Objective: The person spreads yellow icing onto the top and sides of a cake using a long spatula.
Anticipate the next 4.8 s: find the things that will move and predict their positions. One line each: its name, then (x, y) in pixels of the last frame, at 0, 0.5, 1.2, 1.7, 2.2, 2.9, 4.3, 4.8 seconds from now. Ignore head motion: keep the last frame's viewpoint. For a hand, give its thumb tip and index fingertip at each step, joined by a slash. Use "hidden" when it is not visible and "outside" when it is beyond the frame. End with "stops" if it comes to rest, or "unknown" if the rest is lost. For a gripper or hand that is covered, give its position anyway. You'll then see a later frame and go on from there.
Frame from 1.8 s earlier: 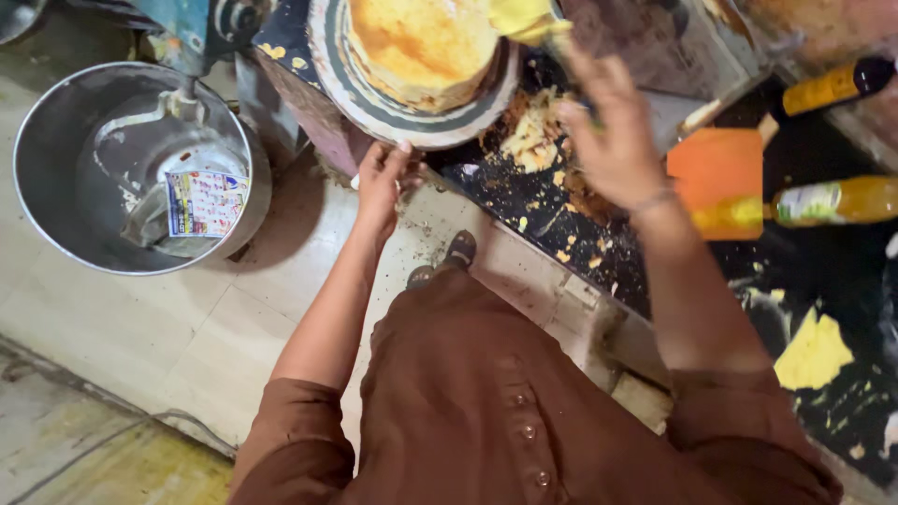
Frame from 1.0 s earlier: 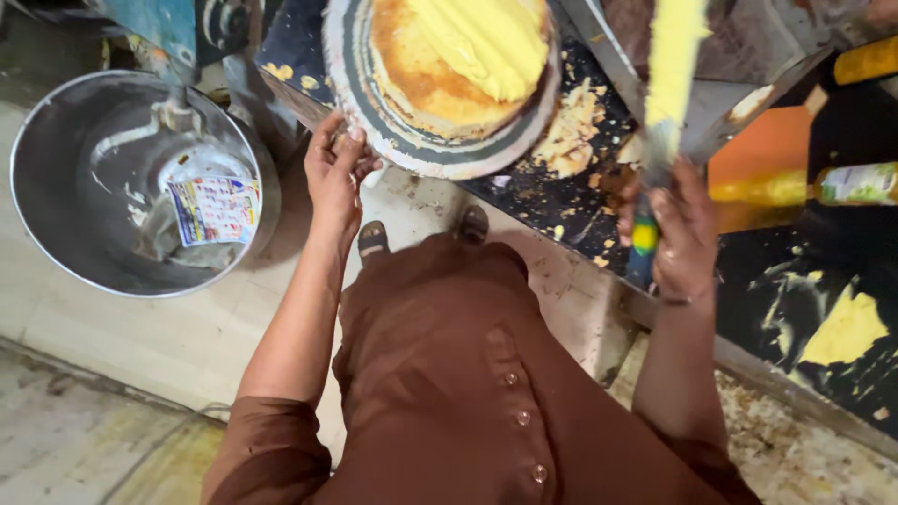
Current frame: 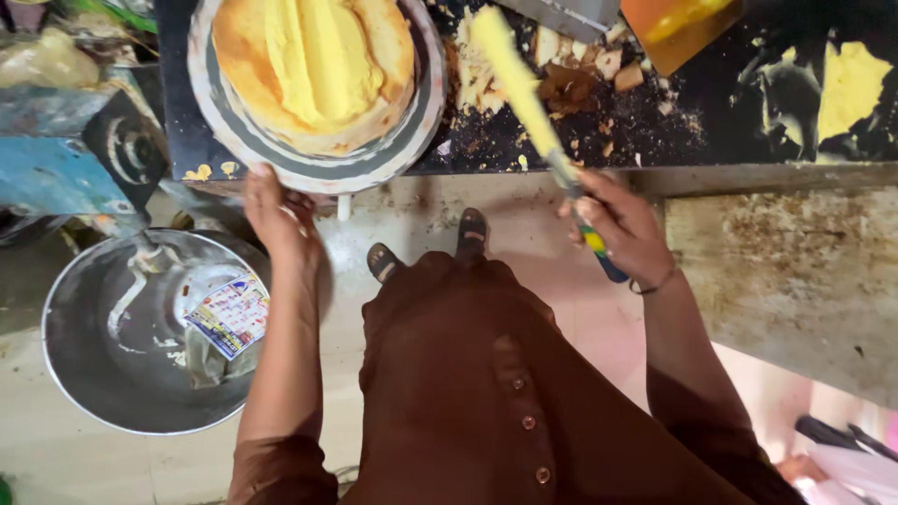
long icing spatula with blue handle: (553, 151) (394, 111) (403, 110) (438, 81) (440, 52) (449, 34) (416, 126) (428, 113)
round turntable with cake: (317, 77) (296, 75) (301, 75) (306, 73) (309, 74) (311, 82) stops
left hand: (262, 169)/(276, 165) (281, 184)/(290, 183) (269, 182)/(280, 172) (274, 186)/(289, 185) (267, 190)/(271, 185) (268, 190)/(276, 184) (299, 190)/(311, 186) (275, 189)/(291, 185)
right hand: (582, 207)/(571, 170) (463, 153)/(422, 120) (473, 152)/(434, 127) (511, 113)/(480, 98) (500, 98)/(479, 82) (512, 90)/(491, 56) (481, 173)/(459, 149) (489, 155)/(471, 137)

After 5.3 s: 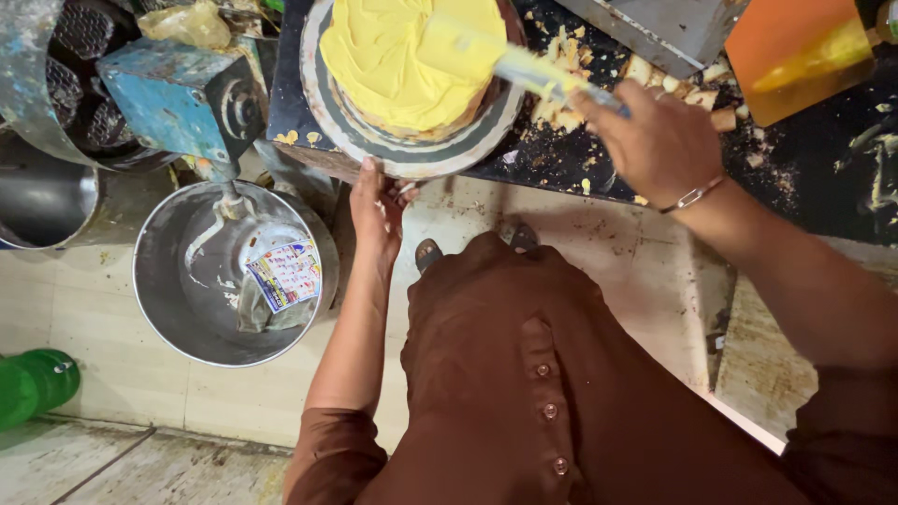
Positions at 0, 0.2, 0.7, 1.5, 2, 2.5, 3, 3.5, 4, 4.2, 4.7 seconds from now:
long icing spatula with blue handle: (533, 74) (513, 102) (521, 106) (521, 111) (555, 71) (479, 93) (477, 107) (515, 105) (508, 106) (507, 111) (496, 115)
round turntable with cake: (413, 67) (409, 66) (421, 65) (422, 71) (430, 69) (430, 71) (446, 68) (429, 77) (439, 73) stops
left hand: (375, 165)/(393, 162) (413, 169)/(427, 175) (428, 164)/(446, 171) (433, 169)/(446, 175) (418, 165)/(432, 170) (358, 151)/(384, 151) (360, 147)/(376, 148) (479, 178)/(486, 170) (429, 163)/(439, 171) (436, 162)/(446, 160) (461, 170)/(472, 169)
right hand: (594, 128)/(582, 102) (576, 164)/(551, 139) (571, 177)/(557, 143) (563, 176)/(551, 138) (595, 130)/(585, 97) (542, 161)/(530, 132) (519, 168)/(511, 137) (560, 169)/(548, 137) (551, 176)/(540, 139) (551, 178)/(540, 140) (540, 182)/(530, 145)

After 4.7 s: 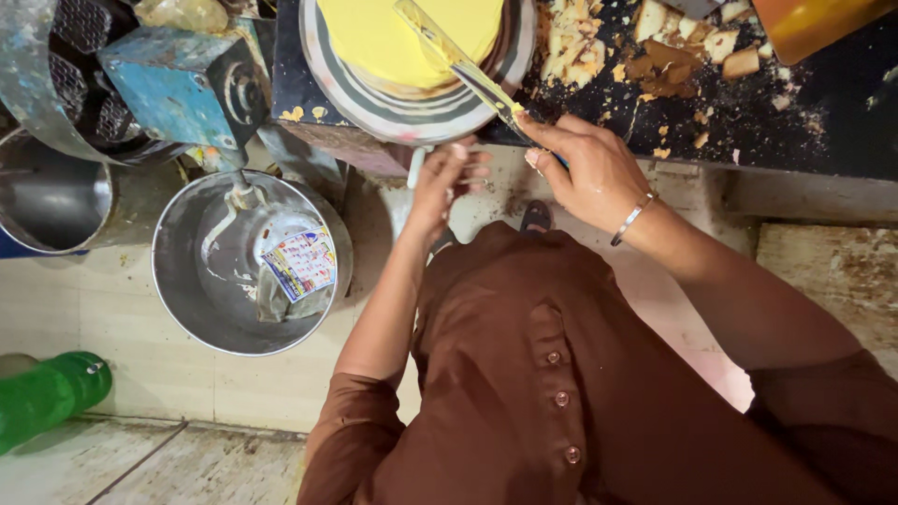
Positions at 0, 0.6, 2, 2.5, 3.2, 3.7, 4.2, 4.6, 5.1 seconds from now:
long icing spatula with blue handle: (484, 87) (505, 144) (886, 193) (813, 197) (771, 185) (808, 94) outside stops
round turntable with cake: (417, 42) (425, 20) stops
left hand: (457, 149)/(469, 148) (399, 128)/(422, 132) (663, 212)/(657, 211) (704, 202)/(692, 200) (562, 275)/(542, 290) (555, 258)/(539, 259) (538, 227)/(525, 226) (538, 214)/(525, 215) (522, 220)/(506, 222)
right hand: (534, 154)/(521, 116) (585, 188)/(553, 153) outside (895, 256)/outside (822, 231)/(817, 220) (809, 136)/(870, 98) (782, 225)/(814, 194) (835, 227)/(834, 203) (861, 219)/outside

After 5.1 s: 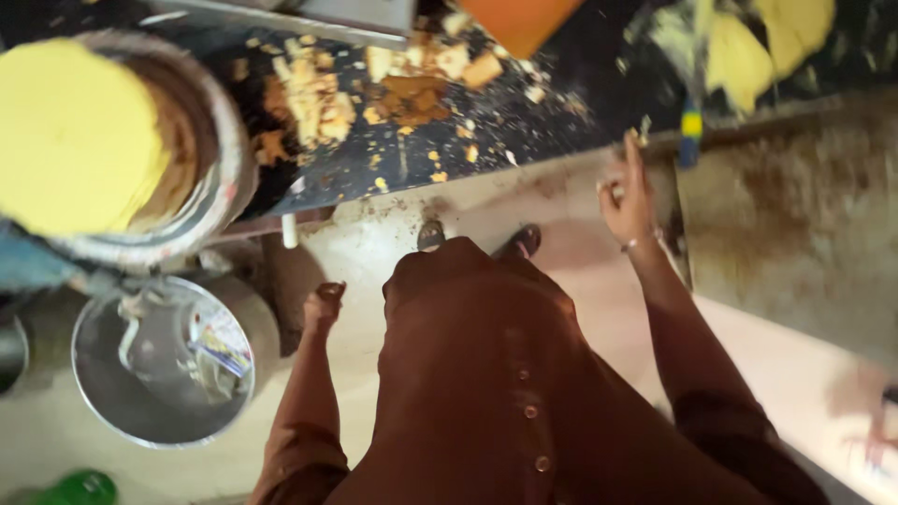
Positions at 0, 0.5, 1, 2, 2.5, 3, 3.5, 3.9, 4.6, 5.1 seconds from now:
long icing spatula with blue handle: (696, 77) (696, 77) (696, 77) (696, 77) (696, 77) (696, 77) (696, 77) (697, 93) (796, 151) (715, 109)
left hand: (344, 276)/(337, 279) (359, 283)/(348, 284) (334, 347)/(323, 350) (260, 402)/(254, 407) (267, 409)/(268, 415) (269, 341)/(272, 343) (311, 323)/(305, 325) (379, 302)/(372, 303) (403, 275)/(393, 273) (412, 299)/(401, 301)
right hand: (607, 185)/(625, 141) (573, 268)/(574, 258) (513, 217)/(507, 205) (384, 260)/(389, 249) (367, 271)/(374, 268) (445, 216)/(416, 227) (582, 222)/(576, 221) (674, 152)/(695, 116) (732, 178)/(735, 173) (708, 127)/(728, 92)

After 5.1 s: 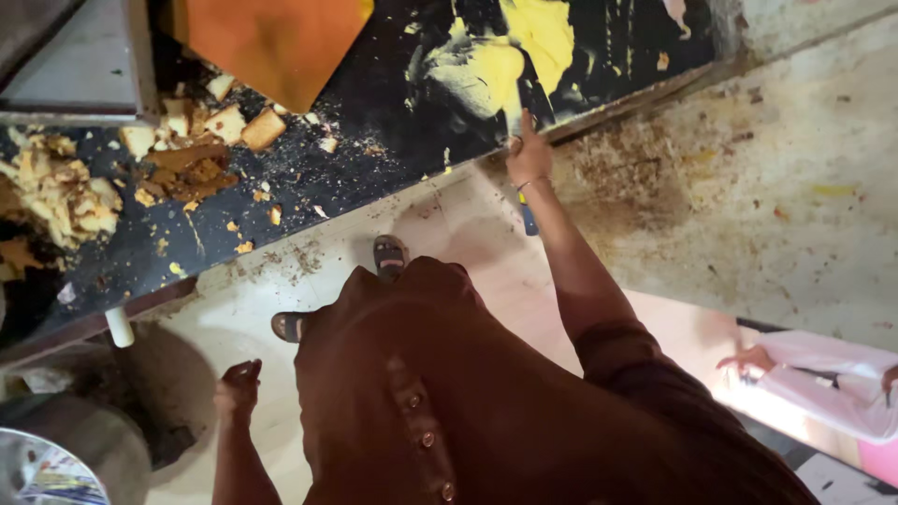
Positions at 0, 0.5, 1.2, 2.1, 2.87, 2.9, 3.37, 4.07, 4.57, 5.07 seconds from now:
long icing spatula with blue handle: (515, 123) (365, 106) outside outside outside outside outside (378, 172) (533, 157) (577, 140)
left hand: (260, 356)/(251, 360) (12, 377)/(17, 350) outside (34, 335)/(44, 313) outside outside outside outside outside outside
right hand: (523, 139)/(530, 105) (344, 164)/(329, 130) outside outside outside outside outside outside (525, 195)/(528, 168) (573, 129)/(573, 107)

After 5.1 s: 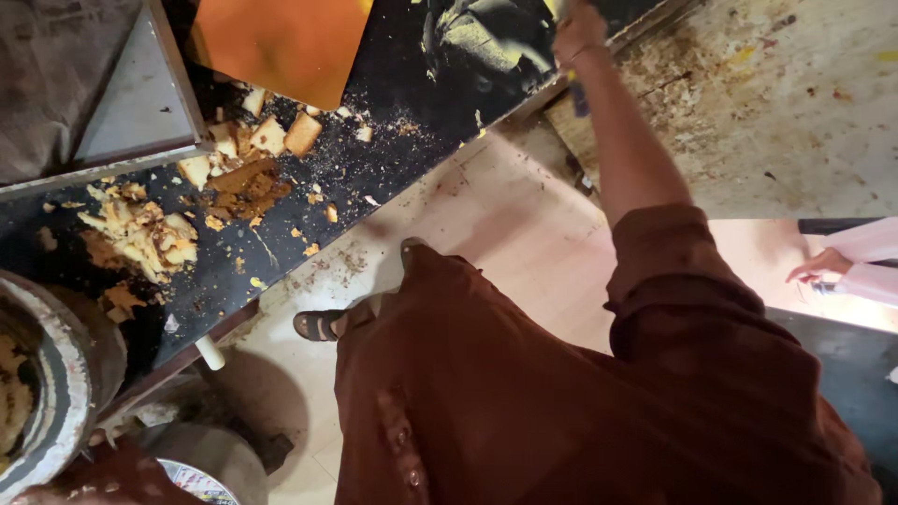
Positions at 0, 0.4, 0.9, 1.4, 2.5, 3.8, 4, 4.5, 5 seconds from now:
long icing spatula with blue handle: (567, 42) (481, 106) (120, 326) (30, 385) outside outside outside outside outside
round turntable with cake: (31, 379) outside outside (5, 341) (5, 343) outside outside outside outside
left hand: outside/(55, 447) outside/(17, 462) (61, 467)/(80, 434) (84, 420)/(114, 401) (93, 406)/(115, 375) (105, 394)/(110, 370) (132, 376)/(133, 349) outside (50, 419)/(72, 392)
right hand: (561, 23)/outside (495, 124)/(478, 92) (162, 326)/(104, 306) (108, 360)/(32, 399) outside outside outside outside outside

